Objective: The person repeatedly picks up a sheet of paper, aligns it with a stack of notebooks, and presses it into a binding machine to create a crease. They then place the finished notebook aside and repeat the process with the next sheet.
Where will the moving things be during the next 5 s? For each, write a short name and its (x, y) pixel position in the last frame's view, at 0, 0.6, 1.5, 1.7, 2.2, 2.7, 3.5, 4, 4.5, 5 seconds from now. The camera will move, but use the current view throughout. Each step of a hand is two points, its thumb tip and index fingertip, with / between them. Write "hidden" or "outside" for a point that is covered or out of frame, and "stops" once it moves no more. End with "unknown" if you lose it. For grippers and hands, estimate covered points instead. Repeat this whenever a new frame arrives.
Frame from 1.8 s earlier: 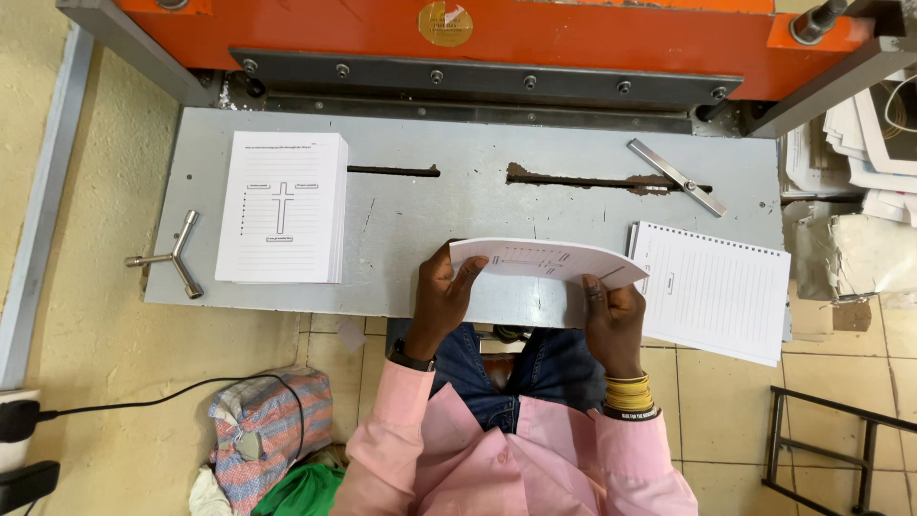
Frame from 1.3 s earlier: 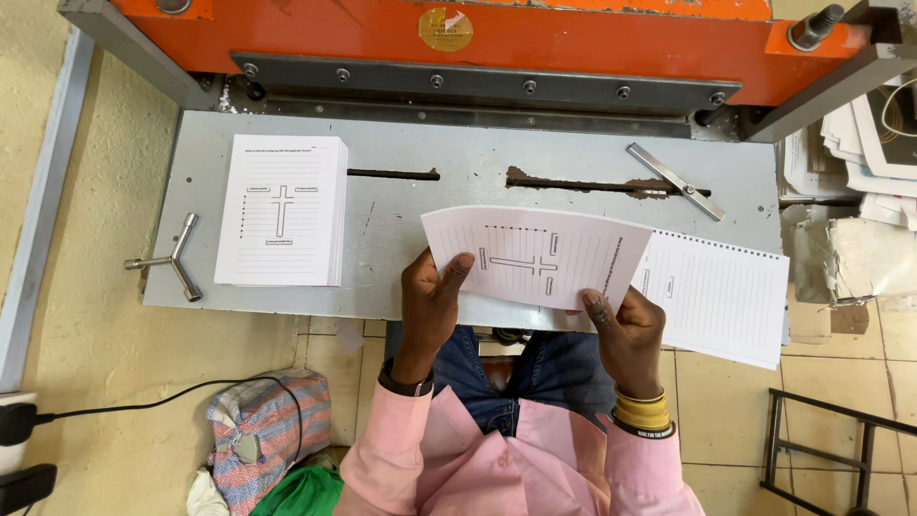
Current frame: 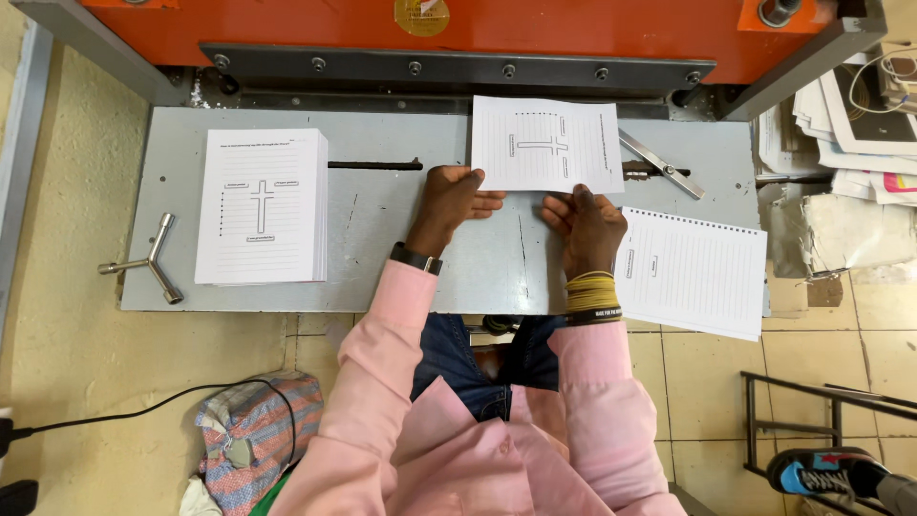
left hand: (481, 172)/(486, 176) (481, 159)/(478, 163) (482, 151)/(481, 157) (482, 152)/(481, 157) (482, 151)/(481, 156) (482, 152)/(479, 155) (484, 149)/(481, 156) (483, 150)/(480, 155) (477, 174)/(487, 185) (472, 193)/(484, 195)
right hand: (581, 185)/(573, 198) (575, 171)/(566, 179) (577, 166)/(565, 170) (579, 166)/(565, 170) (578, 166)/(566, 168) (579, 165)/(567, 170) (580, 165)/(569, 170) (581, 163)/(572, 169) (577, 188)/(565, 192) (581, 212)/(568, 214)

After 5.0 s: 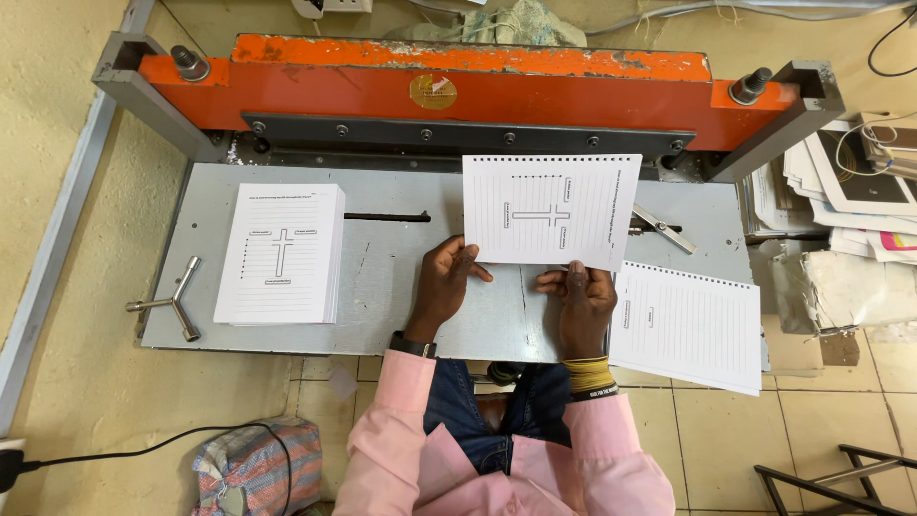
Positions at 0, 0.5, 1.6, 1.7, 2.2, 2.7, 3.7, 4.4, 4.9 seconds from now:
thin bunch of lined sheets with a cross drawing: (549, 211) (543, 207) (563, 275) (560, 273) (598, 315) (689, 325) stops
thin bunch of lined sheets with a cross drawing: (278, 252) (278, 252) (278, 252) (278, 252) (278, 252) (278, 252) (278, 252) (286, 239) (314, 179)
left hand: (475, 244)/(486, 246) (471, 246)/(482, 245) (479, 292)/(485, 272) (479, 292)/(485, 271) (479, 297)/(486, 276) (482, 290)/(489, 283) (490, 289)/(498, 282) (487, 290)/(497, 285) (497, 298)/(487, 284)
right hand: (577, 263)/(565, 265) (575, 257)/(557, 269) (563, 306)/(559, 284) (560, 304)/(557, 283) (575, 345)/(570, 357) (689, 360)/(675, 368) (434, 359)/(419, 354) (304, 290)/(296, 286) (381, 208)/(372, 208)

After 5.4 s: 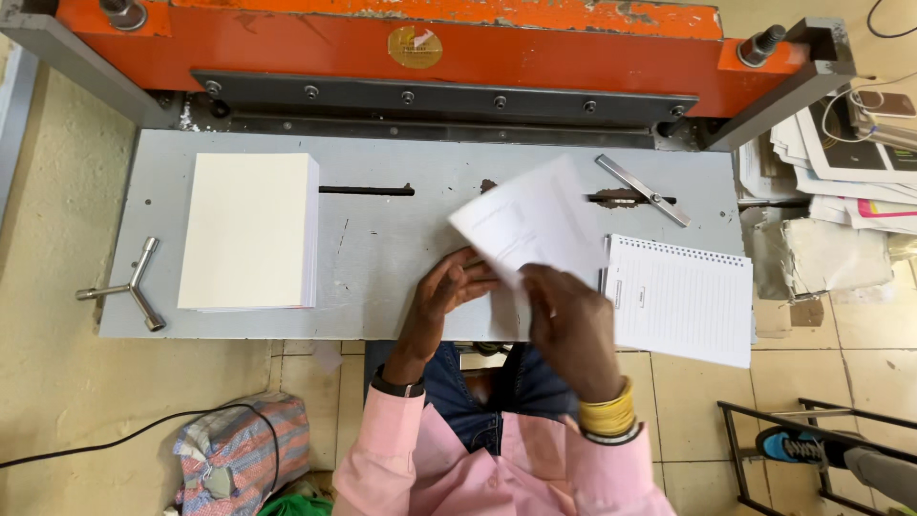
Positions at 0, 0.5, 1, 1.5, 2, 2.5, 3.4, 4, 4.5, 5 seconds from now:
thin bunch of lined sheets with a cross drawing: (530, 229) (511, 260) (521, 299) (547, 291) (541, 289) (558, 253) (553, 275) (563, 267) (557, 321) (554, 282)
left hand: (458, 266)/(483, 247) (486, 263)/(458, 234) (460, 301)/(485, 299) (480, 291)/(502, 278) (499, 279)/(505, 270) (511, 285)/(503, 266) (498, 277)/(504, 265) (498, 272)/(514, 266) (493, 327)/(493, 312) (460, 285)/(472, 274)
right hand: (527, 284)/(519, 274) (470, 335)/(471, 321) (563, 307)/(625, 252) (614, 309)/(615, 298) (590, 299)/(588, 297) (599, 290)/(594, 269) (575, 290)/(575, 328) (576, 309)/(572, 302) (651, 316)/(635, 308) (625, 299)/(614, 294)

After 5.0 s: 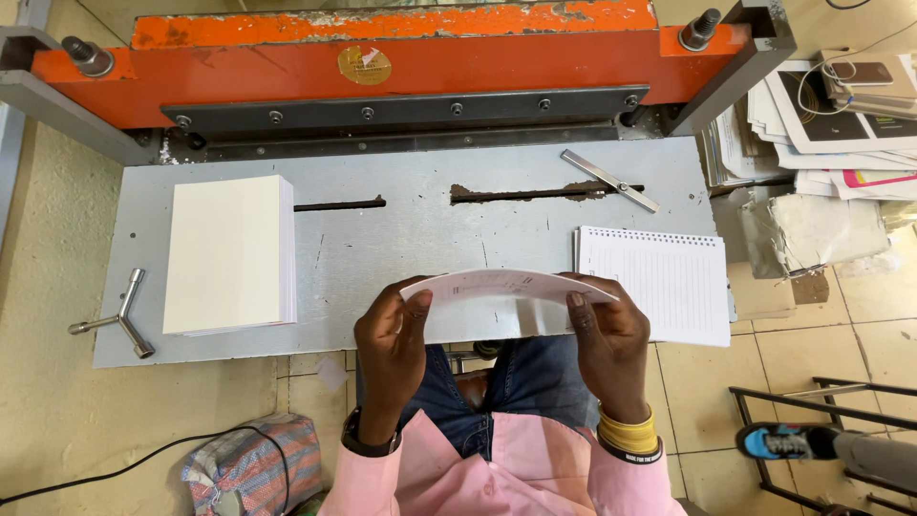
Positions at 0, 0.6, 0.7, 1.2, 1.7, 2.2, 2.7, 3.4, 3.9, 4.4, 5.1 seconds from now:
thin bunch of lined sheets with a cross drawing: (509, 284) (497, 284) (493, 281) (504, 290) (501, 195) (503, 173) (501, 164) stops
left hand: (419, 296)/(431, 284) (433, 286)/(443, 281) (432, 287)/(442, 281) (425, 319)/(435, 320) (431, 228)/(442, 230) (442, 202)/(447, 203) (443, 189)/(442, 191) stops
right hand: (577, 294)/(568, 290) (545, 305)/(536, 300) (548, 304)/(534, 297) (559, 306)/(550, 319) (560, 208)/(558, 203) (532, 208)/(514, 220) (526, 200)/(510, 209) stops

